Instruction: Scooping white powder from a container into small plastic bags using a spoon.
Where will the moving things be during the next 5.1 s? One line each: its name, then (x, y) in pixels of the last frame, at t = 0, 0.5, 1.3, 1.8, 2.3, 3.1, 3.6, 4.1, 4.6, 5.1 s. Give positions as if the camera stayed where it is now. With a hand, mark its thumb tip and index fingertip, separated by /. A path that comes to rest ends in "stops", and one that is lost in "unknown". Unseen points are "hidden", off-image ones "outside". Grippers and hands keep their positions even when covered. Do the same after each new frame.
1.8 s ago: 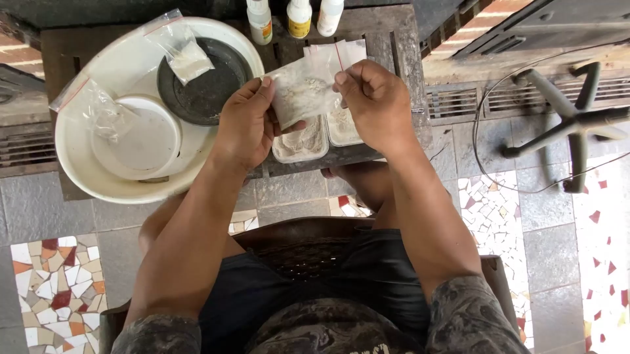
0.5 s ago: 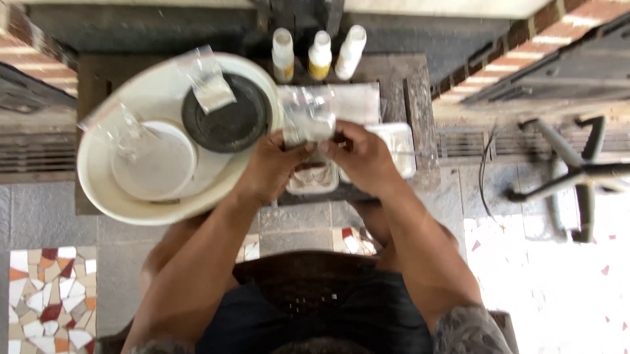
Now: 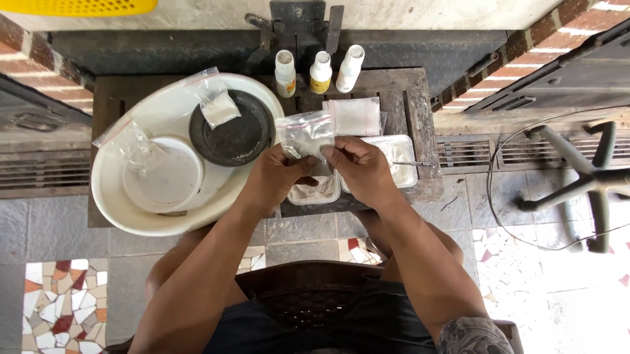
clear zip bag with red seal: (306, 139) (307, 135) (303, 132) (300, 134) (305, 141) (318, 133) (312, 144) (309, 147) stops
left hand: (319, 160)/(317, 152) (320, 157)/(320, 152) (309, 148)/(310, 149) (313, 155)/(314, 146) (310, 156)/(311, 149) (291, 141)/(299, 139) (289, 140)/(299, 138) (286, 134)/(297, 137) (283, 131)/(295, 138) (277, 131)/(291, 138)
right hand: (325, 149)/(325, 149) (328, 159)/(327, 152) (321, 161)/(323, 152) (325, 158)/(328, 149) (323, 153)/(325, 148) (331, 145)/(335, 131) (338, 139)/(344, 125) (337, 138)/(339, 132) (329, 151)/(329, 143) (333, 159)/(327, 143)

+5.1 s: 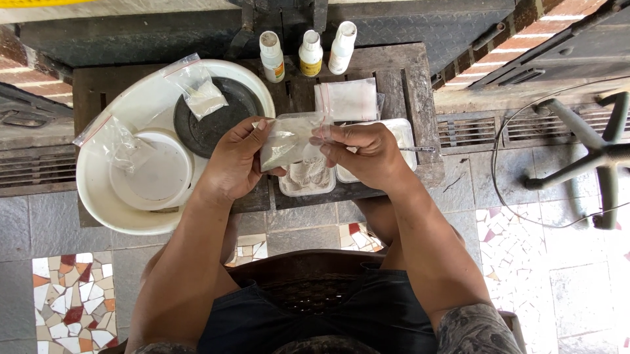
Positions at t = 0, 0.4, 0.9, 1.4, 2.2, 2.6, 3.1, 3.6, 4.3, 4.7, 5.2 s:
clear zip bag with red seal: (294, 141) (293, 142) (289, 138) (280, 130) (279, 129) (277, 129) (279, 128) (278, 128) (276, 129) (279, 133) (279, 133)
white plastic spoon: hidden hidden hidden hidden (324, 127) (335, 122) (337, 124) (333, 129) (374, 108) (365, 112) (370, 108)
left hand: (262, 121)/(279, 127) (262, 112)/(278, 129) (259, 115)/(267, 128) (247, 111)/(257, 124) (245, 111)/(255, 122) (245, 112)/(255, 123) (246, 111)/(256, 123) (245, 111)/(255, 123) (242, 112)/(251, 124) (248, 114)/(257, 125) (248, 113)/(256, 125)
right hand: (323, 150)/(315, 133) (320, 161)/(314, 146) (345, 119)/(347, 94) (319, 136)/(315, 133) (323, 118)/(323, 122) (345, 108)/(344, 113) (344, 111)/(345, 117) (340, 117)/(338, 123) (421, 85)/(406, 98) (409, 88)/(394, 102) (419, 85)/(405, 98)

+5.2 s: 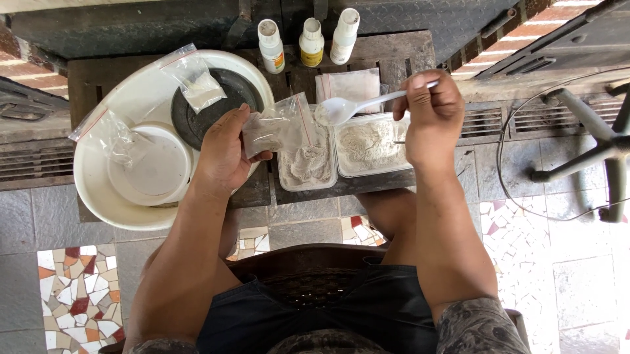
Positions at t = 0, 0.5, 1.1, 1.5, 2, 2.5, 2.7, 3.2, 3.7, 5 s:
clear zip bag with red seal: (278, 127) (290, 126) (278, 121) (265, 108) (268, 109) (266, 108) (261, 105) stops
white plastic spoon: (372, 101) (345, 114) (351, 102) (331, 120) (317, 119) (330, 107) (321, 106) (314, 111) (324, 110) (312, 102)
left hand: (245, 106)/(254, 119) (258, 108)/(268, 121) (243, 105)/(261, 116) (223, 98)/(243, 111) (225, 98)/(247, 109) (225, 98)/(246, 108) (218, 96)/(243, 106) (213, 94)/(240, 104) (217, 97)/(240, 105) (210, 94)/(239, 100)
right hand: (423, 77)/(408, 90) (374, 96)/(367, 108) (400, 82)/(385, 95) (346, 107)/(342, 113) (325, 108)/(322, 113) (348, 95)/(343, 101) (332, 102)/(330, 106) (322, 111)/(321, 112) (333, 107)/(333, 110) (324, 106)/(320, 103)

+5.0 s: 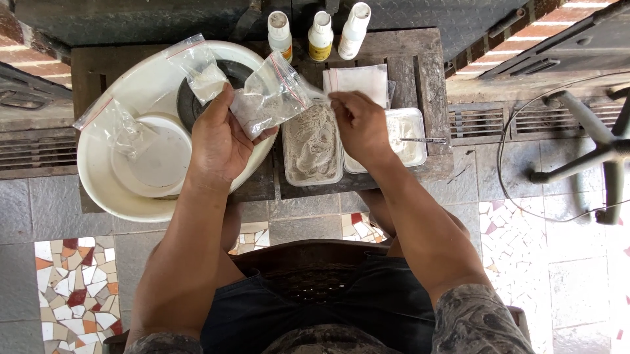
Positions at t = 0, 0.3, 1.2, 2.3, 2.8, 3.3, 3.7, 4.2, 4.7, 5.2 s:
clear zip bag with red seal: (269, 95) (268, 95) (271, 96) (275, 83) (254, 89) (275, 98) (284, 98) (282, 89) (286, 102) (272, 104)
white plastic spoon: (323, 96) (323, 99) (317, 94) (338, 110) (339, 104) (350, 97) (351, 107) (346, 106) (343, 101) (335, 111)
left hand: (222, 85)/(251, 92) (221, 86)/(249, 93) (221, 87)/(251, 93) (224, 74)/(254, 79) (206, 78)/(237, 81) (230, 91)/(258, 90) (236, 87)/(266, 88) (237, 83)/(264, 78) (244, 91)/(258, 102) (232, 92)/(243, 103)
right hand: (334, 101)/(330, 98) (337, 98)/(333, 98) (326, 103)/(322, 102) (349, 103)/(346, 104) (354, 93)/(352, 98) (366, 87)/(363, 101) (367, 95)/(363, 107) (360, 95)/(358, 105) (352, 91)/(354, 98) (342, 101)/(344, 100)

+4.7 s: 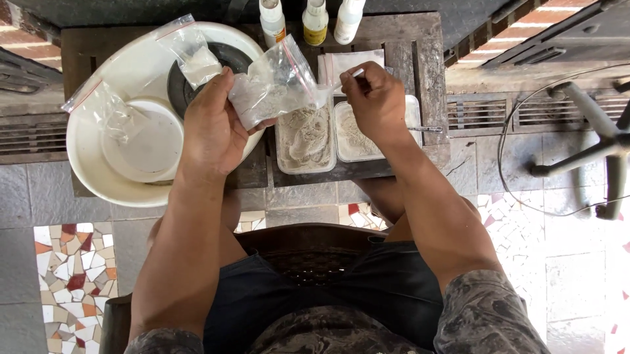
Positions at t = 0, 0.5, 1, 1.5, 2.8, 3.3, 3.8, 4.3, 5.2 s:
clear zip bag with red seal: (273, 85) (259, 87) (262, 83) (266, 84) (298, 101) (269, 81) (253, 74) (260, 79) (267, 94)
white plastic spoon: (335, 86) (327, 96) (343, 91) (385, 76) (349, 84) (370, 68) (329, 95) (336, 91) (336, 88)
left hand: (228, 72)/(243, 84) (216, 74)/(229, 86) (224, 68)/(232, 78) (231, 65)/(237, 75) (262, 80)/(283, 91) (228, 65)/(259, 74) (209, 61)/(239, 68) (212, 64)/(239, 68) (221, 76)/(250, 80)
right hand: (344, 75)/(346, 83) (334, 86)/(336, 85) (360, 76)/(361, 85) (422, 52)/(416, 61) (380, 79)/(379, 77) (414, 60)/(410, 64) (346, 85)/(343, 89) (354, 78)/(354, 82) (357, 79)/(348, 82)

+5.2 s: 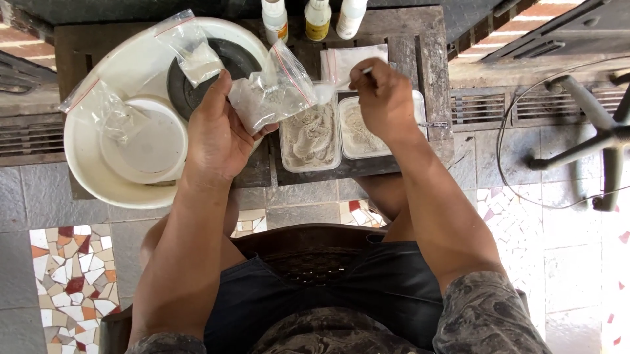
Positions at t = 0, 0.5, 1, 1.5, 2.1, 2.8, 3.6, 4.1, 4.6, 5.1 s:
clear zip bag with red seal: (273, 90) (276, 90) (274, 91) (271, 88) (288, 95) (293, 95) (266, 78) stops
white plastic spoon: (341, 84) (336, 89) (333, 95) (372, 72) (378, 68) (341, 82) (323, 96) (335, 83) (332, 85) (330, 88)
left hand: (226, 73)/(254, 77) (226, 73)/(252, 86) (223, 73)/(250, 87) (230, 68)/(248, 78) (250, 70)/(268, 86) (253, 71)/(276, 85) (221, 58)/(247, 66) stops
right hand: (362, 74)/(353, 78) (348, 83)/(343, 85) (345, 84)/(342, 88) (408, 52)/(404, 58) (416, 48)/(415, 56) (375, 74)/(372, 73) (337, 85)/(335, 89) (352, 74)/(347, 75) (348, 74)/(343, 77) (349, 78)/(341, 80)

